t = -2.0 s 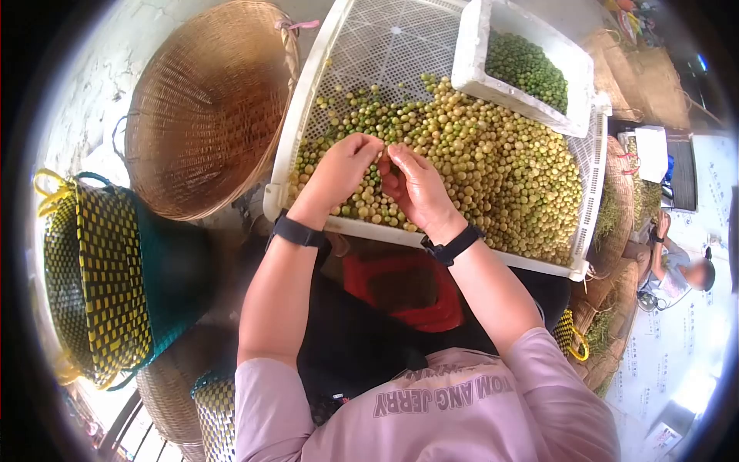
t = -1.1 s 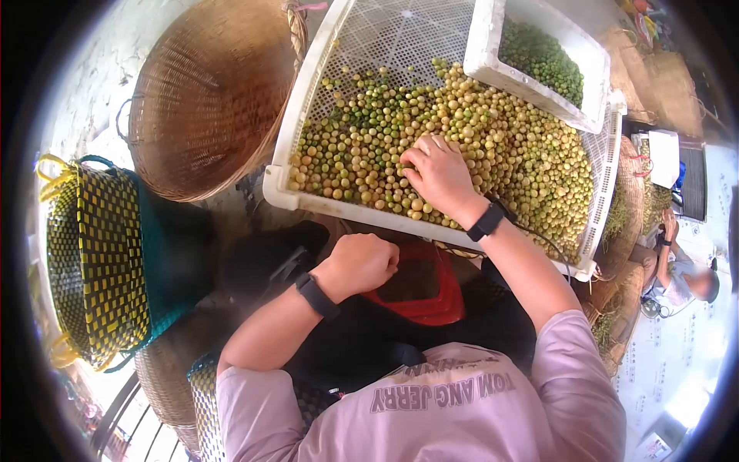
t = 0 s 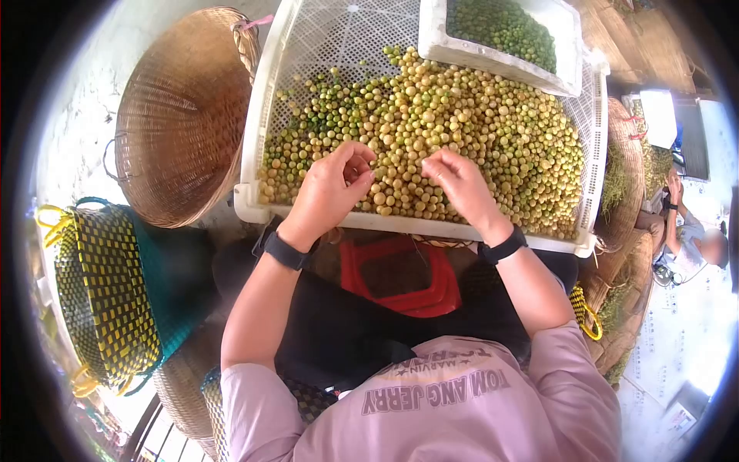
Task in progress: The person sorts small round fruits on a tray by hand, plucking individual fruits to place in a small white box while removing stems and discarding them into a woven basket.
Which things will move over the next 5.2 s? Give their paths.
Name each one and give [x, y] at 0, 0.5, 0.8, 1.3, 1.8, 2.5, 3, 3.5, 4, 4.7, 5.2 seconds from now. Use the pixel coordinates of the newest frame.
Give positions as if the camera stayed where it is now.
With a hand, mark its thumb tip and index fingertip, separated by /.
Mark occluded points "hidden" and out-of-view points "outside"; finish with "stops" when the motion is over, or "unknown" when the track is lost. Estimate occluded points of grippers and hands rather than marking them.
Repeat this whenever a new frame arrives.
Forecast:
small green fruit: hidden hidden hidden hidden hidden hidden [340, 69] [334, 100] [341, 105] [353, 106] [367, 113]
left hand: [370, 176]/[373, 165] [325, 160]/[333, 171] [348, 166]/[358, 155] [351, 272]/[355, 254] [291, 173]/[296, 168] [350, 255]/[356, 250] [285, 123]/[284, 118] [319, 105]/[330, 96] [335, 107]/[337, 108] [342, 99]/[348, 102] [361, 108]/[372, 114]
right hand: [425, 163]/[425, 173] [379, 116]/[384, 115] [364, 166]/[366, 168] [294, 124]/[290, 119] [303, 162]/[299, 163] [351, 89]/[353, 89] [341, 68]/[344, 67] [347, 99]/[343, 102] [352, 102]/[345, 106] [367, 100]/[355, 108] [377, 112]/[369, 124]

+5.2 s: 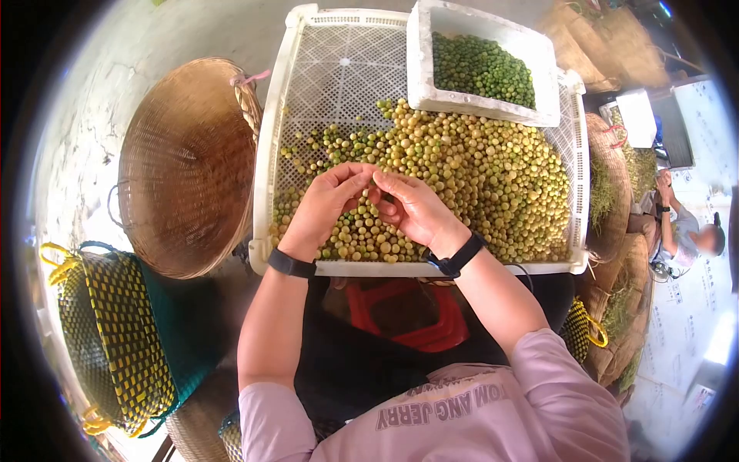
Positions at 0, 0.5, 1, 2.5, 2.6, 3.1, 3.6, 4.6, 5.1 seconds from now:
small green fruit: [372, 174] [479, 87] hidden hidden hidden hidden hidden hidden hidden
left hand: [366, 170]/[376, 174] [296, 148]/[304, 147] [293, 144]/[303, 150] [287, 143]/[298, 145] [309, 148]/[319, 150] [350, 161]/[361, 168] [323, 156]/[333, 161] [348, 157]/[350, 165] [333, 153]/[338, 155]
right hand: [381, 173]/[374, 185] [490, 80]/[486, 78] [381, 125]/[383, 120] [363, 158]/[370, 155] [360, 157]/[366, 157] [370, 151]/[362, 153] [371, 142]/[372, 157] [359, 161]/[359, 161] [357, 153]/[357, 158]

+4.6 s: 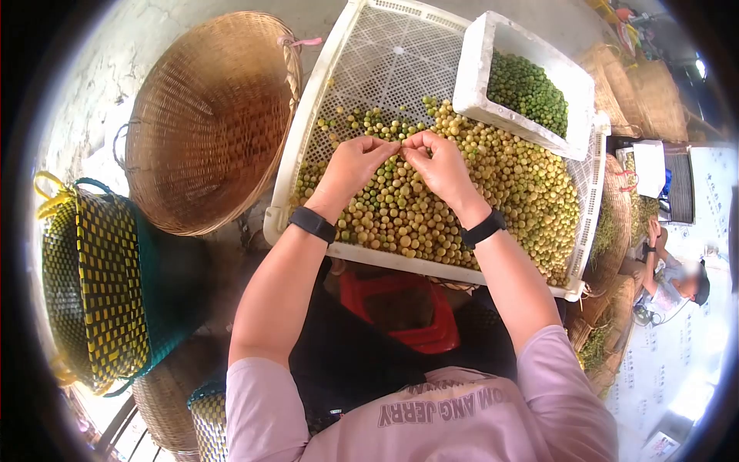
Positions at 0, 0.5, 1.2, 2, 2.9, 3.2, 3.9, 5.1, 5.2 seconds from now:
small green fruit: [401, 144] [397, 142] [342, 139] hidden hidden hidden hidden hidden hidden
left hand: [397, 144]/[393, 152] [384, 136]/[388, 139] [339, 122]/[342, 121] [436, 246]/[444, 245] [631, 310]/[623, 319] [697, 322]/[701, 316] [619, 298]/[619, 294] [372, 157]/[374, 153] [375, 159]/[379, 154]
right hand: [406, 150]/[405, 150] [408, 141]/[405, 146] [395, 189]/[397, 189] [458, 253]/[451, 250] [605, 308]/[602, 305] [599, 326]/[598, 324] [604, 316]/[600, 313] [509, 155]/[507, 151] [507, 158]/[504, 154]

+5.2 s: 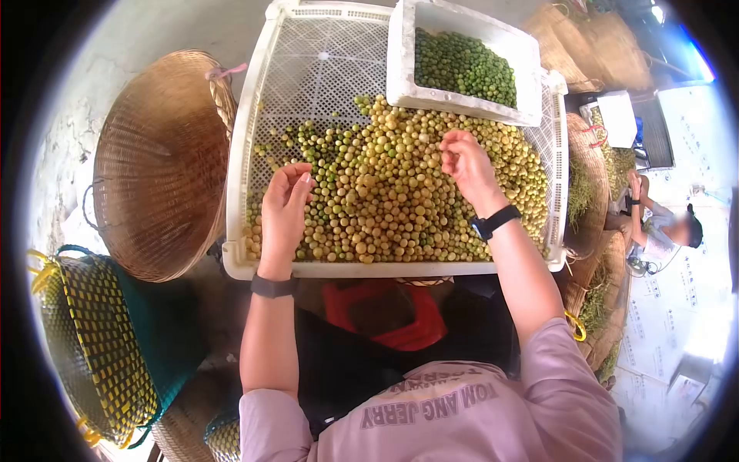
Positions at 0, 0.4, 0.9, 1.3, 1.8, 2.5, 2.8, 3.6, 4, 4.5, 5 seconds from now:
left hand: [305, 176]/[309, 170] [304, 178]/[310, 171] [290, 177]/[297, 170] [322, 177]/[326, 171] [290, 169]/[295, 161] [268, 164]/[274, 154] [317, 177]/[323, 177] [315, 186]/[321, 186] [241, 172]/[251, 163] [289, 164]/[295, 167] [288, 168]/[295, 168]
right hand: [449, 141]/[445, 138] [425, 145]/[429, 147] [591, 181]/[595, 185] [582, 155]/[577, 156] [404, 148]/[408, 146] [364, 160]/[365, 160] [364, 169]/[367, 167] [365, 152]/[356, 160] [302, 127]/[308, 124] [299, 157]/[300, 159] [306, 162]/[304, 168]

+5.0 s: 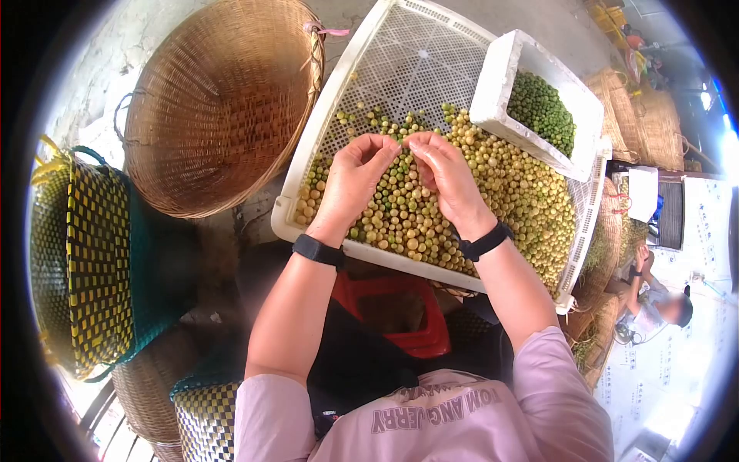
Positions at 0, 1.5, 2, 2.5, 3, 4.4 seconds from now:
left hand: [393, 145]/[396, 148] [403, 158]/[413, 167] [416, 171]/[417, 179] [373, 142]/[383, 145] [367, 132]/[379, 147] [409, 154]/[412, 162]
right hand: [412, 146]/[406, 151] [419, 162]/[419, 166] [430, 183]/[432, 175] [464, 157]/[467, 152] [433, 128]/[431, 132] [470, 170]/[478, 179]

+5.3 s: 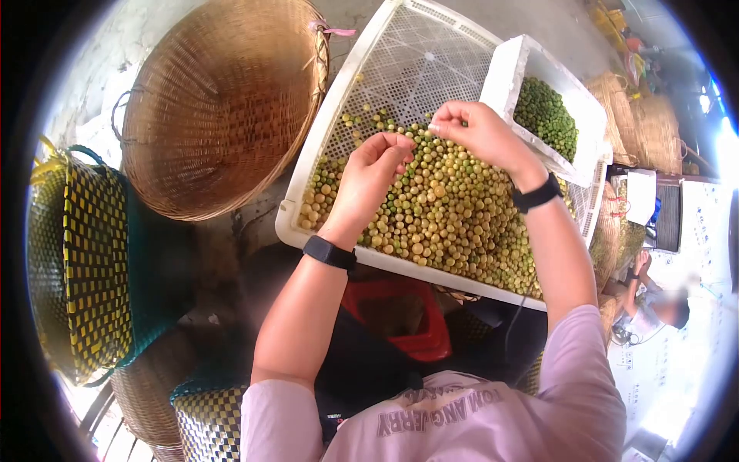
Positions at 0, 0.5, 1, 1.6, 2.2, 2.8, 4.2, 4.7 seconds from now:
small yellow-green fruit: hidden hidden hidden hidden hidden hidden [430, 187] [452, 196]
left hand: [401, 143]/[410, 148] [443, 186]/[444, 195] [469, 240]/[453, 247] [429, 189]/[447, 202] [346, 151]/[362, 154] [411, 159]/[419, 168] [421, 167]/[418, 169] [441, 181]/[446, 184]
right hand: [432, 126]/[437, 133] [454, 186]/[457, 189] [497, 193]/[490, 198] [454, 222]/[460, 216] [405, 141]/[413, 135] [434, 156]/[429, 158] [434, 192]/[433, 193] [457, 199]/[458, 196]

